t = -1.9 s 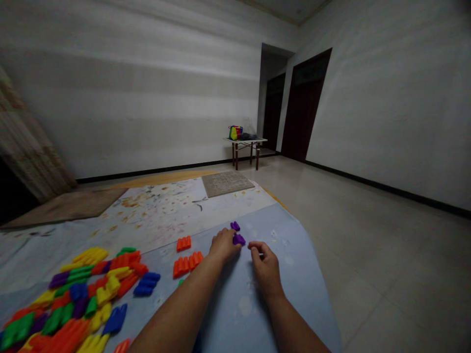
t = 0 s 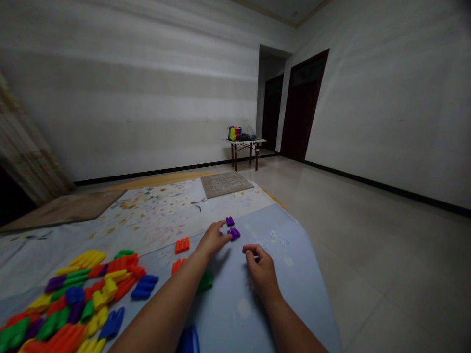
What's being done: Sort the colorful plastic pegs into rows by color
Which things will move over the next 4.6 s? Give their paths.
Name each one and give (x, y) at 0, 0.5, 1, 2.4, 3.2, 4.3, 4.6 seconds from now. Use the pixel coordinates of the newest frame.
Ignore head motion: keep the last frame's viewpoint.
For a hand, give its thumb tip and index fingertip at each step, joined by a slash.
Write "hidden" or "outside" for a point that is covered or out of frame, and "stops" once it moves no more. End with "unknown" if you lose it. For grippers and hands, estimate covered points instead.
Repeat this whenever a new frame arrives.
blue peg block: (144, 286) (144, 286) (147, 289) (191, 267) (159, 342) outside outside
left hand: (228, 237)/(225, 223) (140, 285)/(144, 280) (131, 304)/(150, 283) (190, 282)/(187, 263) outside/(162, 327) outside outside
right hand: (248, 251)/(242, 250) (246, 255)/(242, 253) (245, 257)/(242, 255) (262, 245)/(258, 242) (259, 248)/(255, 245) (257, 250)/(252, 247) (256, 250)/(252, 248)

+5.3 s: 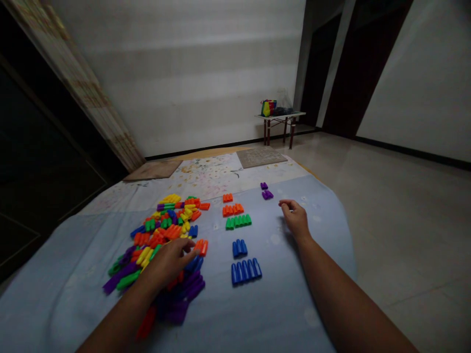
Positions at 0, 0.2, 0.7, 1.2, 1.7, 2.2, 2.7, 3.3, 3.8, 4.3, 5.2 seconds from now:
blue peg block: (194, 265) (194, 265) (193, 265) (226, 252) (225, 251) (234, 246) stops
orange peg block: (201, 248) (201, 248) (201, 248) (201, 248) (201, 248) (201, 248) (201, 248) (203, 245) (208, 216) (222, 212) (221, 212)
left hand: (199, 249)/(197, 247) (197, 260)/(193, 263) (193, 262)/(192, 265) (225, 246)/(221, 247) (222, 259)/(227, 244) (232, 254)/(233, 240) (199, 246)/(199, 236) (204, 252)/(207, 236) (206, 224)/(211, 210) (218, 216)/(221, 203) (178, 234)/(175, 228)
right hand: (283, 204)/(280, 203) (281, 206)/(278, 204) (281, 208)/(278, 207) (280, 207)/(276, 206) (278, 208)/(274, 207) (273, 213)/(268, 212) (267, 220)/(263, 217) (266, 222)/(261, 219) (265, 212)/(262, 212) stops

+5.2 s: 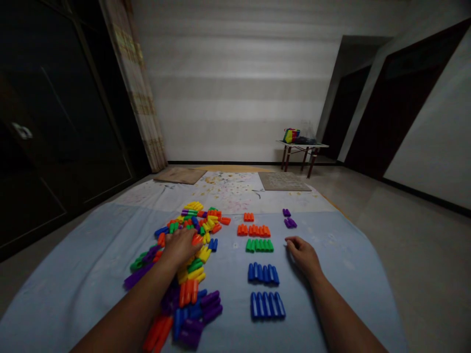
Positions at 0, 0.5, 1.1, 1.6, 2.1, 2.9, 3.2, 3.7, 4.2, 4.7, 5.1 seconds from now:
orange peg block: (197, 239) (229, 254) (234, 228) (244, 211) (256, 214) stops
orange peg block: (214, 214) (214, 214) (214, 214) (214, 214) (214, 214) (223, 213) (226, 213) (225, 214) (238, 214) (244, 217) (244, 217)
orange peg block: (249, 217) (249, 217) (249, 217) (249, 214) (263, 215) stops
left hand: (201, 242)/(197, 235) (235, 257)/(229, 243) (230, 236)/(230, 225) (239, 217)/(238, 214) (245, 208)/(242, 206) (228, 221)/(227, 222) (229, 223)/(230, 221) (227, 225)/(226, 222) (236, 218)/(240, 209) (238, 217)/(240, 207) (220, 211)/(219, 208)

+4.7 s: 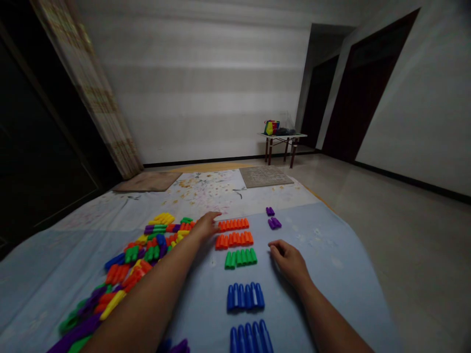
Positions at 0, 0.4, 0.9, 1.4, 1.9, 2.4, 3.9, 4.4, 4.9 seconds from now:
orange peg block: (200, 235) (200, 235) (203, 223) (205, 268) (208, 266) (209, 268) (218, 242) stops
left hand: (216, 226)/(219, 214) (193, 223)/(193, 218) (204, 224)/(203, 227) (207, 253)/(204, 257) (206, 268)/(215, 248) (211, 273)/(209, 258) (215, 248)/(215, 236) (217, 249)/(217, 236) (182, 242)/(180, 242)

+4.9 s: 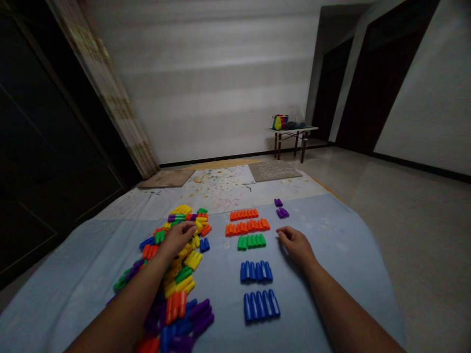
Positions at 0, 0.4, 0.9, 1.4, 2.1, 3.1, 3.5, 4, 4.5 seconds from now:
yellow peg block: (194, 260) (194, 260) (197, 256) (213, 260) (217, 266) (225, 265) (225, 264) (224, 264) (285, 226)
left hand: (200, 226)/(198, 227) (194, 242)/(196, 241) (201, 258)/(198, 256) (217, 263)/(211, 259) (215, 278)/(215, 267) (221, 276)/(224, 261) (220, 274)/(218, 251) (209, 261)/(209, 252) (211, 263)/(211, 253)
right hand: (280, 233)/(276, 232) (281, 234)/(277, 232) (280, 234)/(277, 233) (280, 233)/(276, 233) (280, 233)/(276, 232) (281, 233)/(277, 232) (271, 237)/(267, 233) (224, 277)/(216, 260) (290, 232)/(281, 220)

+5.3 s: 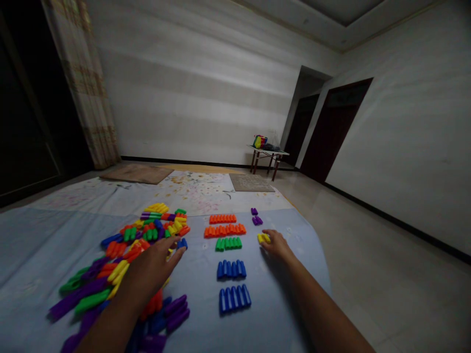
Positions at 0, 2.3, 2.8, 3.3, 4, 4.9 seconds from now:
right hand: (263, 243)/(262, 232) (264, 241)/(267, 233) (262, 242)/(265, 235) (262, 244)/(266, 238) (263, 245)/(267, 238) (112, 333)/(117, 285)

